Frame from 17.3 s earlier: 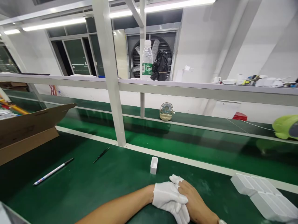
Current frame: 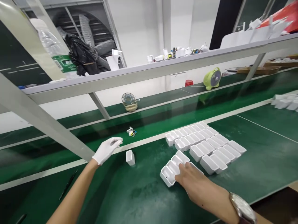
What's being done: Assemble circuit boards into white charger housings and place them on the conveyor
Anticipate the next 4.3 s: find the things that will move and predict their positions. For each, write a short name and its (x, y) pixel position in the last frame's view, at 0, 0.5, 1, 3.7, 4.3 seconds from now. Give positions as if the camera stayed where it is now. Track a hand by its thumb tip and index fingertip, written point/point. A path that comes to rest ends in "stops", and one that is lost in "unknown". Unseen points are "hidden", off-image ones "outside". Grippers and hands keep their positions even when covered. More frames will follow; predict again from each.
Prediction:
circuit board with white plug cap: (131, 132) (127, 133) (113, 149) (142, 166) (142, 166)
bunch of white charger housings: (175, 169) (172, 164) (176, 163) hidden (167, 138)
left hand: (122, 140)/(123, 140) (130, 136)/(127, 131) (117, 149)/(113, 145) unknown
right hand: (196, 191)/(181, 188) (193, 181)/(184, 179) (200, 180)/(198, 181) (198, 184)/(195, 168) (200, 184)/(198, 169)

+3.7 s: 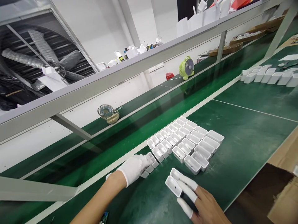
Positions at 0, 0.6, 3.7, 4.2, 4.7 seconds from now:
bunch of white charger housings: hidden (145, 153) hidden (153, 144) (153, 144)
pair of white charger housings: hidden hidden hidden (195, 179) (184, 169)

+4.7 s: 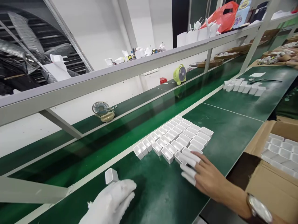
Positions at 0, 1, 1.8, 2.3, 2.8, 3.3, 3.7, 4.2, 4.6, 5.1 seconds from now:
circuit board with white plug cap: (95, 210) (95, 210) (95, 210) (95, 210) (95, 210) (95, 210) (95, 210) (95, 210) (95, 210) outside
pair of white charger housings: (183, 158) (170, 171) (171, 164) (172, 160) (171, 161) (171, 161) (172, 161) (171, 162) (174, 167) (174, 167)
left hand: (130, 194)/(137, 182) (171, 181)/(170, 187) (170, 171)/(174, 171) (168, 162)/(170, 161) (152, 131)/(151, 132) (153, 127)/(156, 132) (165, 158)/(165, 161) (169, 166)/(166, 164) (131, 183)/(130, 172) (91, 223)/(91, 213)
right hand: (188, 172)/(186, 175) (182, 206)/(180, 207) (183, 189)/(178, 186) (183, 186)/(179, 178) (184, 189)/(177, 183) (187, 190)/(177, 183) (185, 190)/(177, 186) (183, 191)/(176, 189) (183, 204)/(176, 198) (143, 221)/(131, 216)

